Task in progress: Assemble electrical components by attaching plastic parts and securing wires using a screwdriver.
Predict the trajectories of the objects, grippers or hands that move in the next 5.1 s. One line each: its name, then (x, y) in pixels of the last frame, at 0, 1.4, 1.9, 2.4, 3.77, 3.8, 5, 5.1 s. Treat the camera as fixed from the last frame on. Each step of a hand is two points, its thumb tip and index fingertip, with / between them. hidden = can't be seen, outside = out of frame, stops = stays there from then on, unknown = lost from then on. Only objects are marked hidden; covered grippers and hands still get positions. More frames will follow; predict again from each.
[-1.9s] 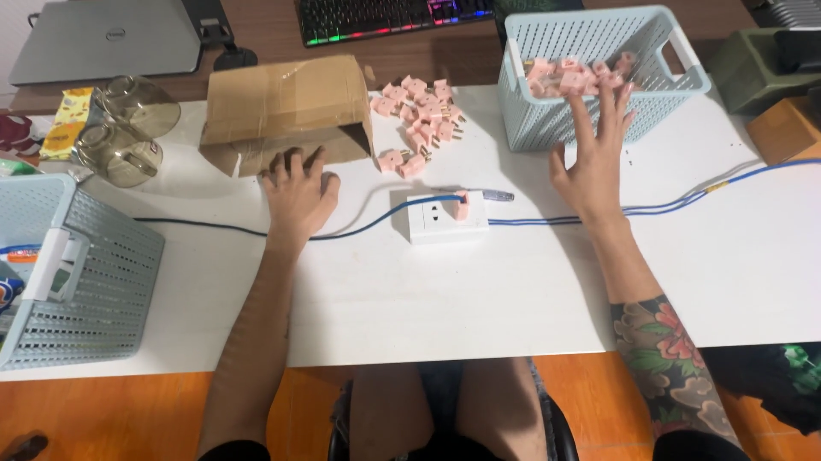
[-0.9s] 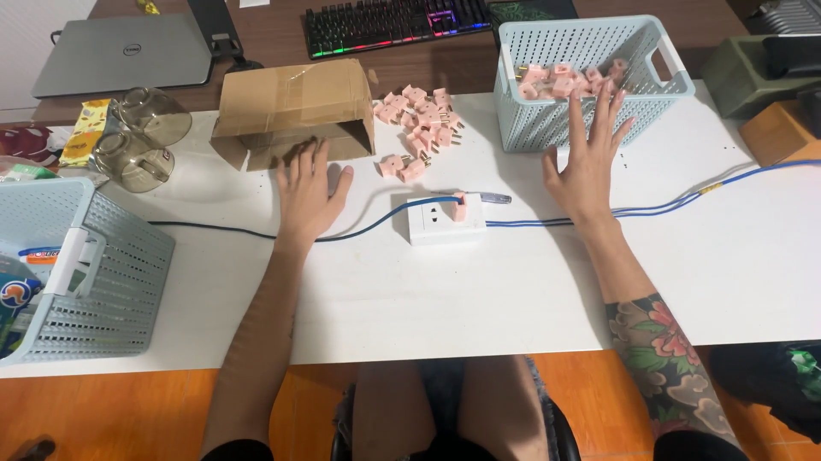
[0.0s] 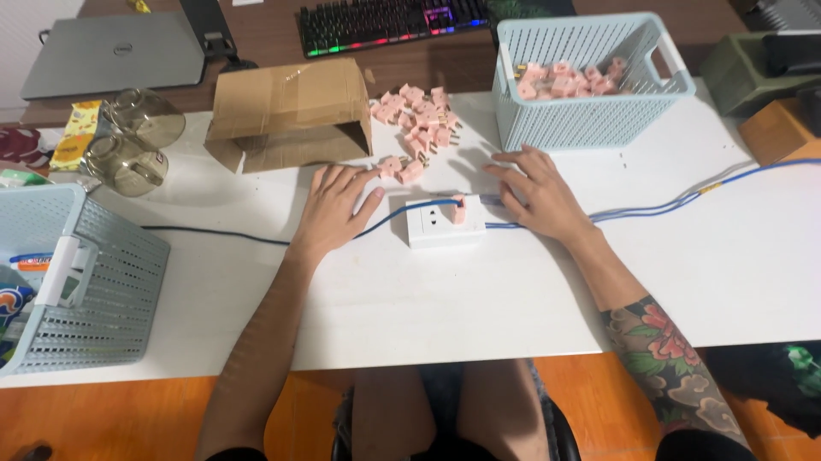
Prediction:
left hand: (382, 194)/(379, 175) (405, 220)/(405, 189) stops
right hand: (498, 185)/(485, 170) (482, 209)/(482, 193) stops

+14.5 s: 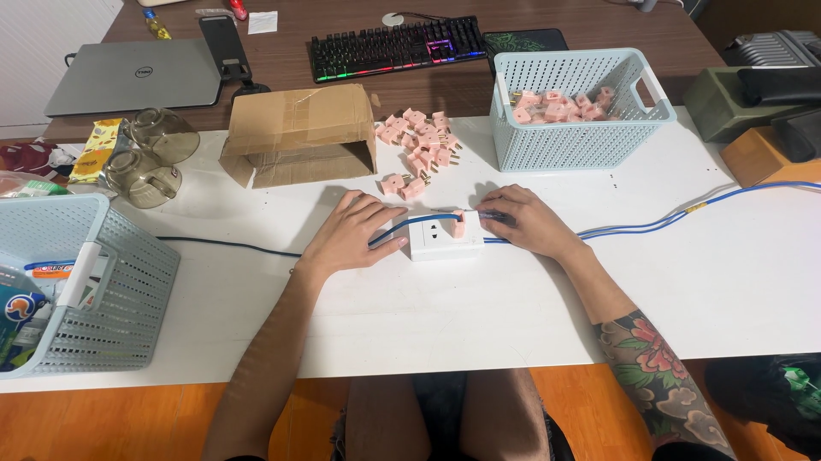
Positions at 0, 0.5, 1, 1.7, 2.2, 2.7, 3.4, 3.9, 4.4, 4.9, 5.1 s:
left hand: (406, 244)/(405, 213) (407, 245)/(405, 214) (407, 247)/(404, 215) (408, 246)/(405, 215) (408, 246)/(405, 215) (412, 255)/(406, 215) (412, 258)/(406, 214) (426, 253)/(426, 212) (434, 258)/(431, 220) (433, 254)/(429, 219) (434, 250)/(428, 218)
right hand: (479, 222)/(477, 209) (479, 222)/(478, 209) (479, 222)/(478, 209) (480, 222)/(479, 208) (479, 223)/(478, 209) (480, 223)/(479, 209) (479, 223)/(478, 209) (475, 214)/(470, 196) (446, 237)/(447, 222) stops

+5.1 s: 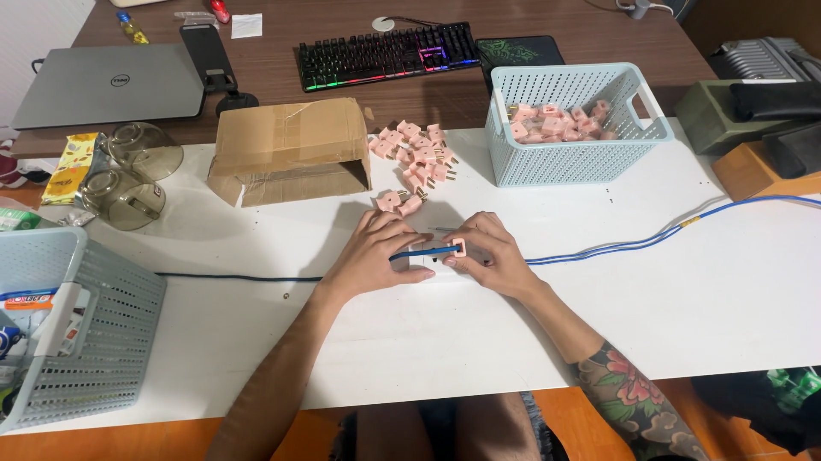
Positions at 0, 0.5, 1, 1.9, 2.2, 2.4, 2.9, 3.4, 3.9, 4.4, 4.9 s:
white socket box with blue wires: (443, 259) (447, 262) (471, 215) (481, 203) stops
pink plug with blue cable: (458, 248) (452, 250) (406, 201) (426, 216) (425, 216) (421, 217) (443, 235) (429, 244) (429, 247) (433, 255) (438, 265)
clear-handled screwdriver: (488, 235) (488, 235) (488, 235) (488, 235) (476, 228) (476, 220) (469, 219) (453, 241) (443, 250) (481, 214) (468, 218)
left hand: (433, 277)/(425, 241) (416, 257)/(419, 247) (366, 225)/(374, 214) (389, 229)/(394, 227) (387, 229)/(392, 227) (383, 228)/(389, 227) (407, 244)/(409, 241) (406, 245)/(407, 227) (419, 252)/(438, 228) (437, 269)/(439, 245) (442, 278)/(439, 259)
right hand: (444, 259)/(444, 241) (437, 282)/(438, 218) (463, 243)/(474, 191) (473, 221)/(483, 186) (472, 236)/(477, 224) (482, 225)/(481, 221) (447, 226)/(434, 225) (430, 240)/(447, 239) (426, 263)/(431, 234) (464, 220)/(478, 200) (461, 223)/(456, 203)

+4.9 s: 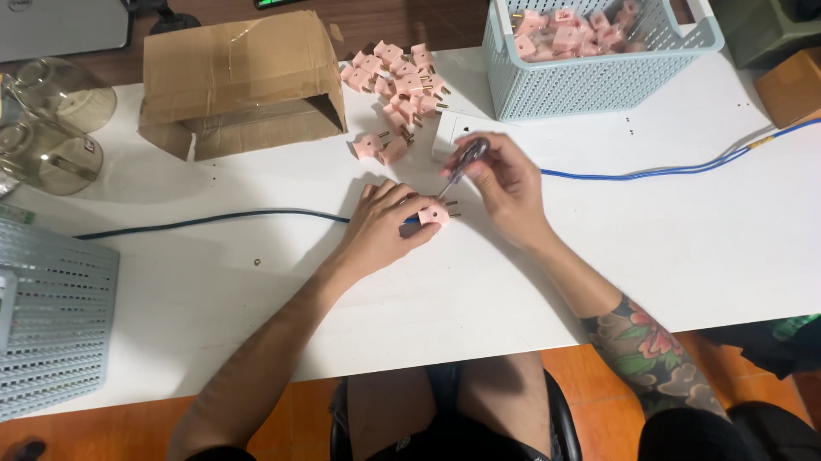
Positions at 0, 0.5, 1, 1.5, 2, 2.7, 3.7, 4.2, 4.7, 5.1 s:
pink plug with blue cable: (434, 214) (432, 220) (431, 221) (429, 213) (433, 218) (439, 215) (436, 213) (434, 213) (431, 200) (399, 186)
clear-handled screwdriver: (466, 161) (452, 191) (451, 194) (435, 200) (442, 200) (445, 193) (445, 189) (447, 190) (506, 142) (473, 214)
left hand: (438, 229)/(434, 208) (437, 231)/(429, 217) (437, 232)/(428, 216) (437, 228)/(423, 217) (438, 231)/(427, 219) (438, 230)/(426, 217) (439, 226)/(421, 213) (438, 228)/(425, 208) (422, 197)/(431, 186) (382, 172)/(388, 156)
right hand: (458, 167)/(452, 143) (447, 198)/(439, 173) (450, 199)/(438, 174) (435, 197)/(429, 183) (440, 202)/(429, 184) (444, 198)/(434, 180) (439, 196)/(431, 171) (443, 197)/(431, 167) (505, 151)/(506, 116) (457, 211)/(449, 213)

